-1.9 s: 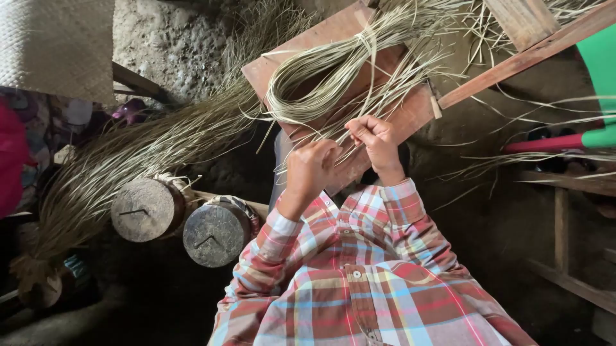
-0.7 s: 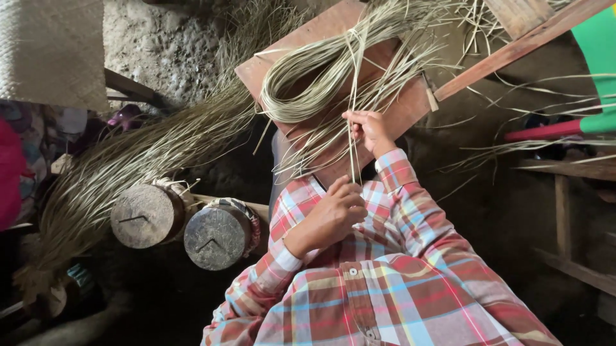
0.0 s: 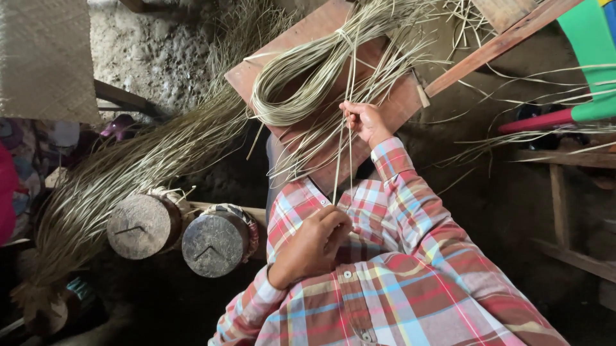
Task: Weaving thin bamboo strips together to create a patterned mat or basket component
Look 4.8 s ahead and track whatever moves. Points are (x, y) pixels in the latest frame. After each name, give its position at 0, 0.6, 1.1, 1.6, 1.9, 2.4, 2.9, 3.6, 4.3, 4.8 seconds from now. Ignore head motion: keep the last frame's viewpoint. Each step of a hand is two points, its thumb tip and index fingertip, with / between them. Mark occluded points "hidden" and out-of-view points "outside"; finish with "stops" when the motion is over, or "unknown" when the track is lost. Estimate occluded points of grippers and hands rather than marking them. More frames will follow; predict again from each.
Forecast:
thin bamboo strip: (348, 101) (367, 109) (359, 123) (351, 123) (355, 118) hidden hidden hidden hidden hidden
left hand: (347, 231)/(352, 226) (319, 230)/(316, 229) (295, 230)/(288, 236) (290, 206)/(290, 208) (292, 183)/(294, 180) (273, 158)/(275, 158) (263, 108)/(267, 109) (264, 93)/(272, 85) (300, 68)/(307, 52) (238, 111)/(241, 107)
right hand: (344, 102)/(342, 106) (367, 91)/(364, 92) (373, 83)/(369, 83) (384, 73)/(379, 73) (388, 82)/(382, 92) (364, 108)/(363, 105) (340, 119)/(336, 116) (329, 118)/(324, 114) (288, 140)/(285, 118) (288, 141)/(285, 111)

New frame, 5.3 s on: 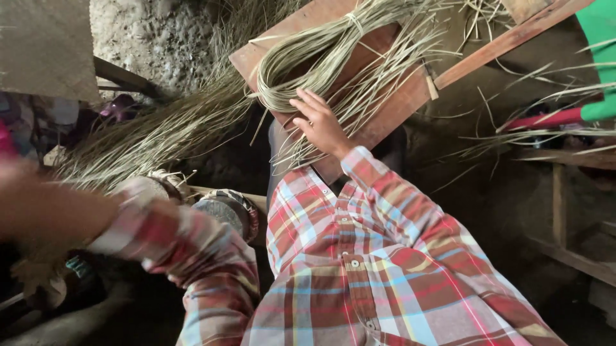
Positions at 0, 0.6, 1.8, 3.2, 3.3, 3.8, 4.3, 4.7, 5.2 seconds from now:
thin bamboo strip: hidden (374, 83) (370, 107) (364, 125) (364, 125) (360, 125) (362, 113) (356, 117) hidden
right hand: (295, 120)/(291, 100) (371, 132)/(346, 131) (363, 110)/(363, 113) (389, 81)/(390, 86) (390, 81)/(389, 85) (387, 82)/(387, 84) (419, 52)/(420, 58) (420, 68)/(432, 63) (356, 89)/(357, 82)

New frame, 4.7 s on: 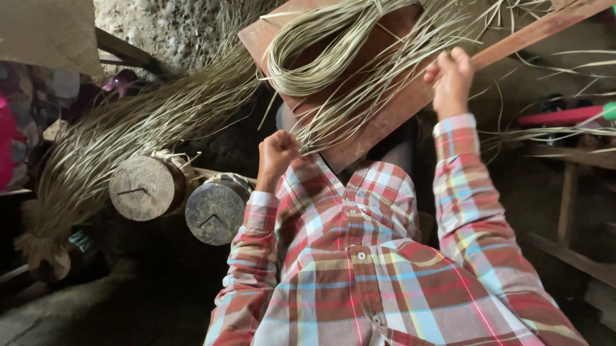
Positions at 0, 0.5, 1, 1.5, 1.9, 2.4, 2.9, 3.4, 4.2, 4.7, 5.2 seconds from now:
thin bamboo strip: hidden hidden hidden hidden (299, 27) (290, 19) (110, 39) (358, 48) (467, 101) (363, 48) (360, 73)
left hand: (296, 150)/(295, 148) (287, 105)/(293, 99) (274, 75)/(289, 68) (287, 73)/(288, 72) (278, 53)/(281, 40) (289, 87)/(288, 82) (126, 89)/(139, 95) (379, 128)/(380, 122) (366, 149)/(364, 143) (343, 138)/(346, 141) (351, 173)/(352, 171)
right hand: (442, 53)/(455, 48) (373, 74)/(374, 66) (368, 92)/(369, 88) (355, 112)/(352, 111) (356, 106)/(353, 106) (354, 106)/(352, 103) (358, 105)/(355, 102) (385, 89)/(364, 97) (413, 73)/(415, 67) (349, 130)/(346, 127) (338, 129)/(337, 134)

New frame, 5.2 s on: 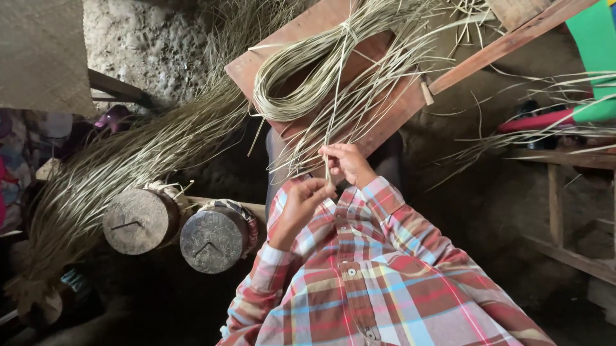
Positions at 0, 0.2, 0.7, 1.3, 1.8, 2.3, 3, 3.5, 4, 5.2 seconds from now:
thin bamboo strip: (337, 94) (344, 108) (362, 126) (366, 127) (369, 125) (362, 121) (347, 135) (356, 134) hidden hidden
loose bunch of thin bamboo strips: (358, 98) (358, 98) (358, 98) (358, 98) (358, 98) (358, 98) (358, 98) (358, 98) (358, 98) (344, 101)
left hand: (336, 188)/(337, 187) (341, 213)/(342, 211) (291, 251)/(293, 251) (291, 247)/(295, 242) (279, 249)/(283, 249) (273, 223)/(273, 229) (284, 169)/(279, 167) (282, 155)/(282, 148) (258, 158)/(258, 146) (288, 147)/(284, 145)
right hand: (322, 147)/(322, 152) (338, 128)/(335, 132) (385, 76)/(385, 82) (392, 75)/(392, 78) (398, 74)/(395, 76) (405, 63)/(404, 69) (388, 93)/(389, 87) (334, 156)/(337, 149) (321, 164)/(320, 159) (299, 162)/(299, 158)

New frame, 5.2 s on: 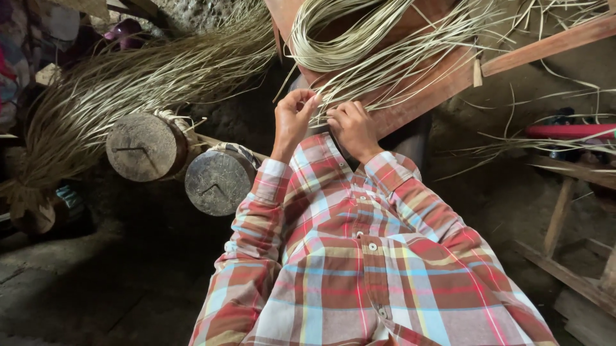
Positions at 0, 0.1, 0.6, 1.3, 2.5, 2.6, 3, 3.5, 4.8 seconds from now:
loose bunch of thin bamboo strips: (395, 60) (394, 60) (395, 59) (395, 59) (402, 55) (403, 55) (405, 54) (404, 51) (416, 45)
left hand: (320, 100)/(316, 98) (321, 100)/(316, 98) (317, 95)/(315, 93) (322, 95)/(319, 92) (340, 101)/(341, 95) (343, 103)/(344, 97) (351, 104)/(350, 95) (340, 87)/(341, 84) (362, 90)/(362, 82)
right hand: (327, 120)/(328, 115) (325, 120)/(327, 116) (335, 118)/(334, 114) (322, 121)/(327, 119) (355, 104)/(356, 102) (353, 104)/(355, 102) (356, 102)/(359, 102) (362, 108)/(362, 108) (403, 92)/(401, 87)

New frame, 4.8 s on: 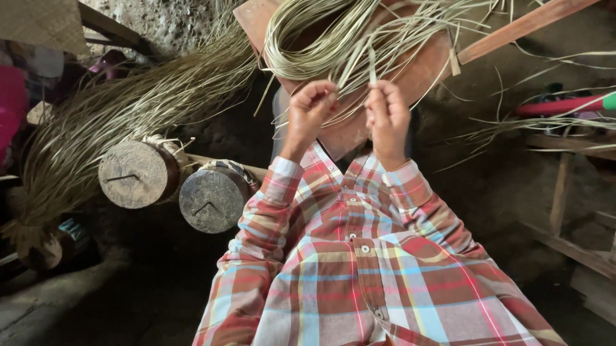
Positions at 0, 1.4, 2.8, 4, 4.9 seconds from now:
loose bunch of thin bamboo strips: (385, 43) (392, 49) (394, 48) (380, 48) (372, 45)
left hand: (336, 94)/(336, 86) (353, 116)/(351, 107) (353, 107)/(352, 103) (338, 102)/(342, 95) (307, 85)/(309, 79)
right hand: (375, 92)/(372, 87) (348, 99)/(353, 98) (351, 105)/(353, 99) (344, 149)/(351, 154) (289, 143)/(293, 140)

